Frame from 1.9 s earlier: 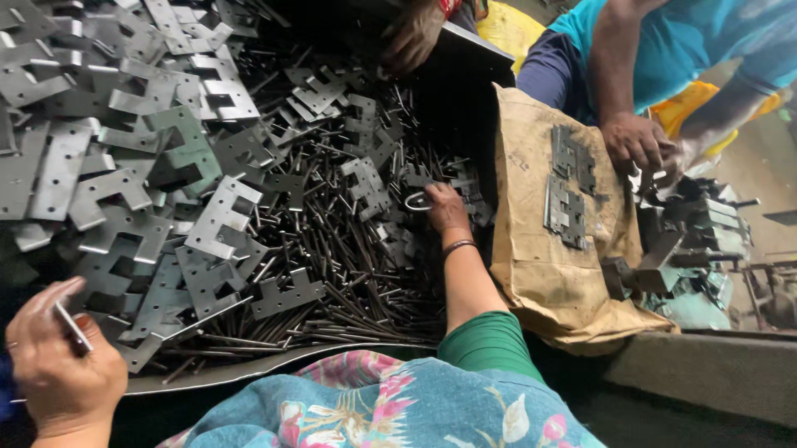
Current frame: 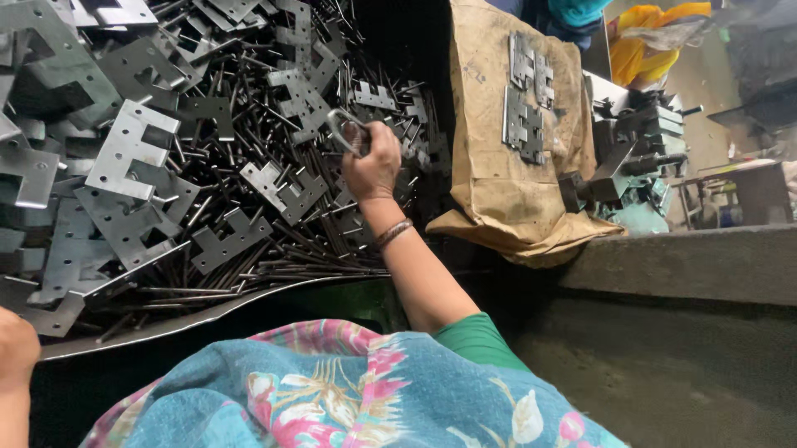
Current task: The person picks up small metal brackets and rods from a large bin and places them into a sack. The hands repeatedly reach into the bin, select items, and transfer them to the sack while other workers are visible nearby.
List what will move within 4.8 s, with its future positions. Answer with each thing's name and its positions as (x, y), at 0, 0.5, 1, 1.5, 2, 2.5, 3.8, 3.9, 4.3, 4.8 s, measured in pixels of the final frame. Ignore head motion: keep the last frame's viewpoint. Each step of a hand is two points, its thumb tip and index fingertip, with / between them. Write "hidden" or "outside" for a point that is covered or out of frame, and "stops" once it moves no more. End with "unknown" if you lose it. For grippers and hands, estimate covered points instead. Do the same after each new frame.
U-shaped bent metal rod: (349, 132) (376, 159) (339, 144) (185, 158) (339, 124) (295, 147) outside stops
silver notched hinge plate: hidden outside outside outside outside outside outside outside (37, 318) hidden
right hand: (351, 131)/(359, 139) (380, 159)/(392, 156) (343, 141)/(350, 156) (175, 159)/(180, 132) (342, 116)/(348, 119) (275, 135)/(279, 129) (246, 267)/(204, 242) (283, 284)/(249, 266) (240, 254)/(216, 241) (236, 246)/(213, 231)

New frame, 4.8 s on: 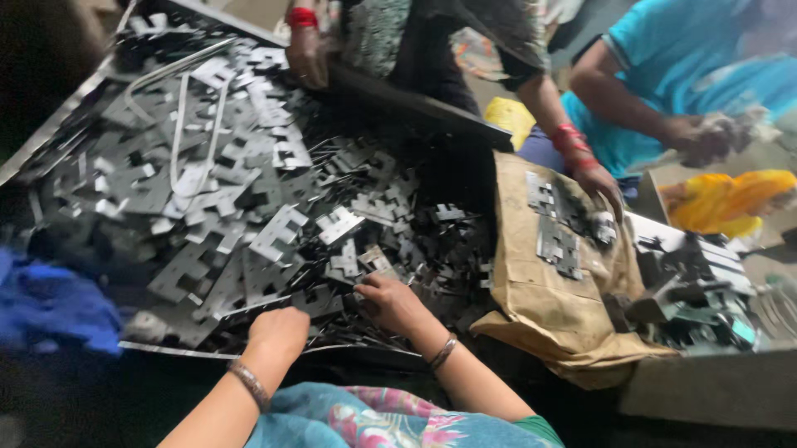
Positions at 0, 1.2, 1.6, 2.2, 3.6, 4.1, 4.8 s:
silver notched hinge plate: hidden (220, 316) (245, 306) (285, 324) (292, 321) (296, 320) (299, 320)
dark notched hinge plate: hidden hidden hidden (347, 258) (352, 272) (355, 299) (380, 317)
left hand: (293, 329)/(295, 334) (226, 292)/(234, 287) (260, 306)/(269, 297) (271, 339)/(288, 304) (280, 338)/(295, 301) (282, 337)/(299, 301) (281, 332)/(301, 300)
right hand: (365, 302)/(354, 287) (344, 283)/(331, 267) (347, 302)/(325, 277) (363, 296)/(352, 283) (360, 266)/(355, 254) (357, 313)/(337, 286) (381, 319)/(376, 304)

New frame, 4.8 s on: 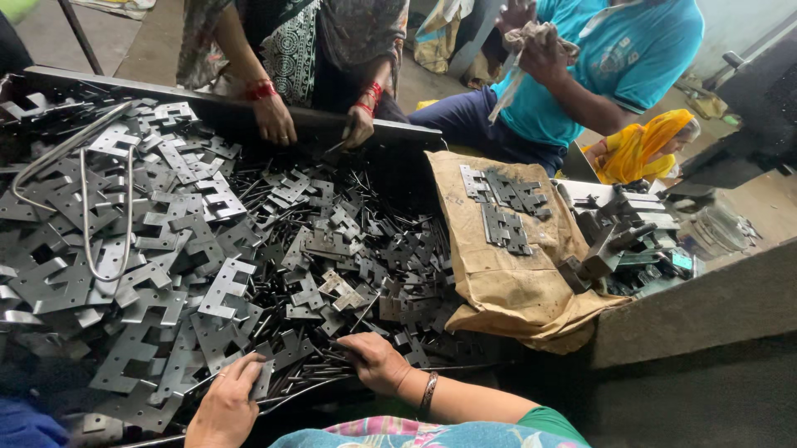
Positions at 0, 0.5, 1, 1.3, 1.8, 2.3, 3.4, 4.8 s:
left hand: (246, 398)/(260, 358) (249, 395)/(262, 357) (250, 396)/(264, 359) (250, 397)/(264, 359) (253, 394)/(266, 357) (252, 394)/(265, 357) (250, 393)/(264, 357) (256, 385)/(267, 353)

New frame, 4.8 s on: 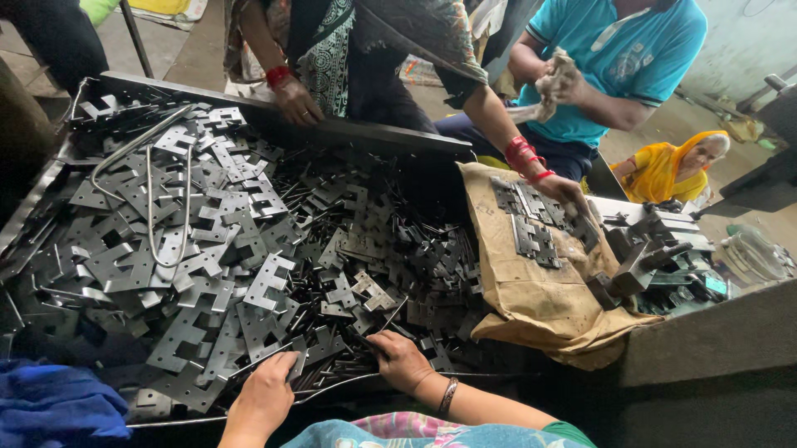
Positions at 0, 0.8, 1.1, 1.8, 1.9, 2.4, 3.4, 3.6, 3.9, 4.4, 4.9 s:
silver notched hinge plate: (296, 366) (276, 374) (231, 391) (363, 299) (409, 266) (591, 261) (542, 231) (500, 229) (518, 231) stops
dark notched hinge plate: (376, 347) (364, 343) (312, 323) (366, 301) (412, 268) (593, 263) (546, 233) (503, 230) (521, 233) stops
silver notched hinge plate: hidden hidden hidden hidden (261, 346) (274, 338) (104, 409) outside (294, 342) (313, 350) (254, 384)
dark notched hinge plate: hidden hidden hidden hidden hidden hidden hidden hidden hidden (363, 288) (353, 307)
left hand: (284, 380)/(296, 350) (272, 380)/(286, 351) (249, 358)/(260, 334) (268, 369)/(242, 330) (253, 363)/(236, 337) (246, 351)/(242, 351) (40, 415)/(55, 398) (29, 422)/(52, 405) (304, 351)/(294, 339) (317, 355)/(316, 355) (254, 354)/(262, 340)
right hand: (375, 350)/(368, 338) (371, 342)/(366, 330) (340, 331)/(331, 309) (389, 307)/(379, 283) (428, 277)/(425, 253) (579, 246)/(588, 215) (553, 223)/(549, 200) (495, 227)/(494, 207) (368, 285)/(372, 261) (390, 293)/(387, 275) (384, 295)/(383, 285)

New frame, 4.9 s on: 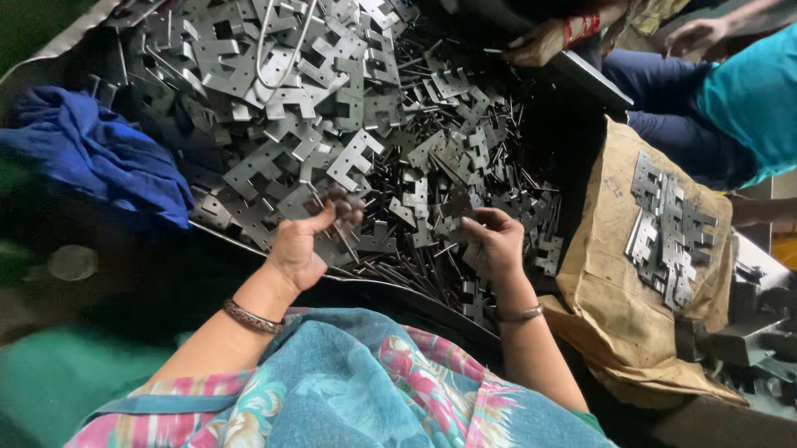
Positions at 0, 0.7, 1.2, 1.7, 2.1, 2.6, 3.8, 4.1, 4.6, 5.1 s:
silver notched hinge plate: (331, 234) (457, 235) (722, 298) (715, 283) (715, 283) hidden hidden hidden hidden hidden
dark notched hinge plate: (461, 219) (467, 238) (726, 303) (724, 288) (724, 288) hidden hidden hidden hidden hidden
blue cloth: (97, 156) (97, 156) (97, 156) (97, 156) (97, 156) (97, 156) (51, 332) outside (21, 301) (67, 328)
left hand: (331, 203)/(342, 194) (390, 270)/(384, 225) (314, 240)/(300, 202) (308, 217)/(299, 198) (300, 236)/(278, 217) (226, 256)/(214, 208) outside (18, 370)/(31, 267) outside/(97, 274) (18, 333)/(99, 274)
right hand: (467, 219)/(471, 209) (475, 246)/(472, 221) (692, 291)/(731, 269) (623, 256)/(640, 249) (411, 275)/(413, 249) (390, 269)/(391, 242) (128, 369)/(85, 342) outside (67, 256)/(18, 209) (115, 371)/(36, 349)

